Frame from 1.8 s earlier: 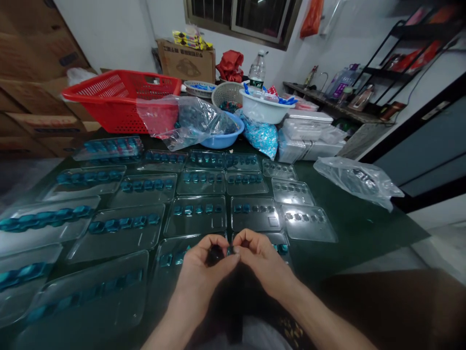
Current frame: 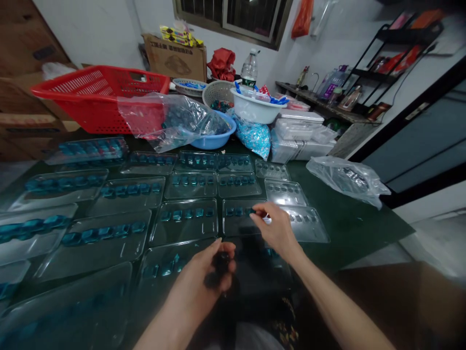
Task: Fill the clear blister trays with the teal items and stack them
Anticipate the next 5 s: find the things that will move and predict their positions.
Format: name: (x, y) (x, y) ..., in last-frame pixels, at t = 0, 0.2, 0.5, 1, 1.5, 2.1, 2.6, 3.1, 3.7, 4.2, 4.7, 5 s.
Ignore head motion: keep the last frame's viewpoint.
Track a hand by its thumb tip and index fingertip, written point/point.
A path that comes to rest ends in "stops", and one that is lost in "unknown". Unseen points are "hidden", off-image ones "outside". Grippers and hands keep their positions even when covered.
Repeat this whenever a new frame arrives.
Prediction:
teal plastic piece: hidden hidden hidden hidden (235, 246) (233, 250) (230, 257) (235, 263) (242, 271) (259, 205) (255, 209) (255, 209)
handful of teal plastic pieces: (219, 266) (217, 266) (217, 257) (221, 265) (216, 261) hidden hidden hidden hidden (219, 267) (217, 260) (215, 262)
left hand: (223, 240)/(232, 247) (220, 241)/(229, 245) (208, 235)/(224, 234) (216, 239)/(229, 242) (234, 249)/(233, 257) (234, 256)/(233, 261) (223, 260)/(227, 263) (231, 261)/(242, 260) (244, 270)/(243, 262) (222, 251)/(227, 245) (210, 238)/(226, 237) (207, 240)/(221, 237)
right hand: (254, 217)/(252, 212) (250, 208)/(249, 208) (250, 212)/(246, 208) (236, 254)/(222, 254) (242, 254)/(233, 241) (242, 254)/(236, 256) (244, 262)/(240, 260) (243, 267)/(238, 270) (247, 281)/(247, 270) (261, 207)/(258, 204) (257, 209)/(254, 208) (239, 249)/(231, 233)

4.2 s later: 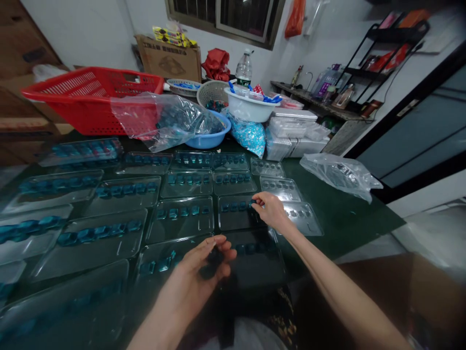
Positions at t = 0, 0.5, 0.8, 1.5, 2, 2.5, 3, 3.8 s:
teal plastic piece: hidden hidden hidden (230, 253) (231, 252) (232, 253) (263, 197) (257, 201)
left hand: (216, 245)/(221, 240) (204, 233)/(220, 232) (202, 235)/(215, 231) (222, 245)/(229, 241) (230, 253)/(228, 264) (231, 250)/(231, 248) (222, 245)/(227, 238) (197, 233)/(217, 230)
right hand: (255, 203)/(253, 200) (251, 205)/(249, 205) (233, 242)/(224, 228) (240, 250)/(236, 256) (234, 255)/(237, 261) (239, 266)/(231, 258) (264, 198)/(262, 194) (233, 249)/(228, 240)

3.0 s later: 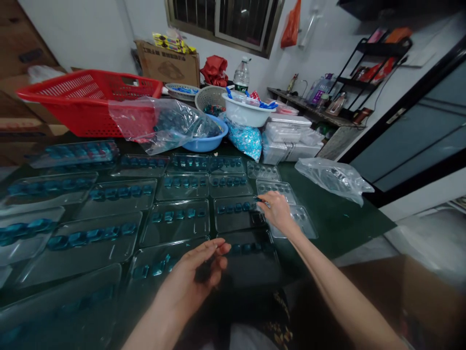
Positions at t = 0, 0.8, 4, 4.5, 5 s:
handful of teal plastic pieces: (206, 270) (201, 262) hidden hidden hidden
left hand: (217, 248)/(223, 241) (193, 235)/(212, 233) unknown
right hand: (260, 201)/(258, 197) (228, 252)/(223, 242) (275, 212)/(274, 212) (261, 236)/(258, 220) (239, 285)/(229, 274)

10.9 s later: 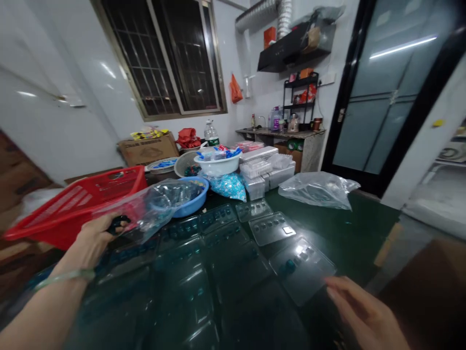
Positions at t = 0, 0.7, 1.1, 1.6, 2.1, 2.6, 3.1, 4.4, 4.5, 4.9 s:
right hand: (333, 297)/(326, 285) outside outside outside outside (249, 349)/(251, 348) (245, 342)/(243, 334) outside outside outside

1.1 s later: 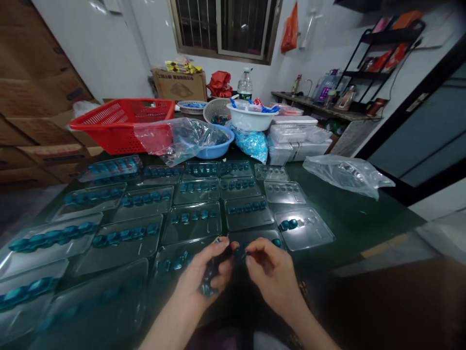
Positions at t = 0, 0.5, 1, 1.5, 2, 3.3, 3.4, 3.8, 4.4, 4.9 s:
teal plastic piece: (240, 254) (243, 256) (264, 268) (245, 253) (237, 244) (243, 264) (244, 264) (238, 259) (246, 269) (257, 271)
handful of teal plastic pieces: (212, 275) (220, 280) (199, 269) (222, 291) (225, 280) hidden hidden hidden (224, 300) (227, 288)
left hand: (225, 242)/(228, 244) (241, 251)/(236, 254) (211, 244)/(208, 246) (241, 256)/(239, 264) (234, 247)/(239, 252) (237, 275)/(242, 282) (238, 273)/(240, 279) (237, 264)/(238, 258) (248, 265)/(246, 272) (259, 268)/(255, 273)
right hand: (248, 257)/(247, 255) (249, 255)/(243, 253) (262, 260)/(261, 262) (250, 249)/(250, 250) (246, 246)/(245, 242) (251, 266)/(244, 265) (252, 264)/(245, 262) (250, 263)/(240, 264) (253, 279)/(245, 264) (261, 275)/(261, 270)

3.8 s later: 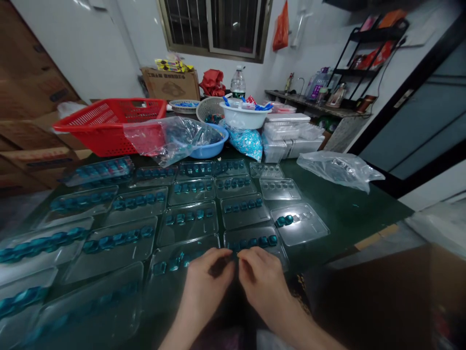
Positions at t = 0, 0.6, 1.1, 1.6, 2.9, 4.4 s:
teal plastic piece: (235, 256) (241, 266) (251, 268) (298, 214) stops
teal plastic piece: hidden hidden hidden hidden (256, 269) (265, 264)
handful of teal plastic pieces: hidden (221, 298) (224, 286) (227, 275) (241, 290) (245, 293)
left hand: (234, 261)/(235, 256) (245, 262)/(244, 269) (256, 264)/(253, 269) (239, 245)/(245, 255) (259, 254)/(261, 261) (261, 256)/(265, 267)
right hand: (247, 260)/(237, 261) (250, 275)/(242, 261) (258, 270)/(258, 266) (301, 213)/(297, 210) (265, 273)/(257, 267) (270, 271)/(266, 256)

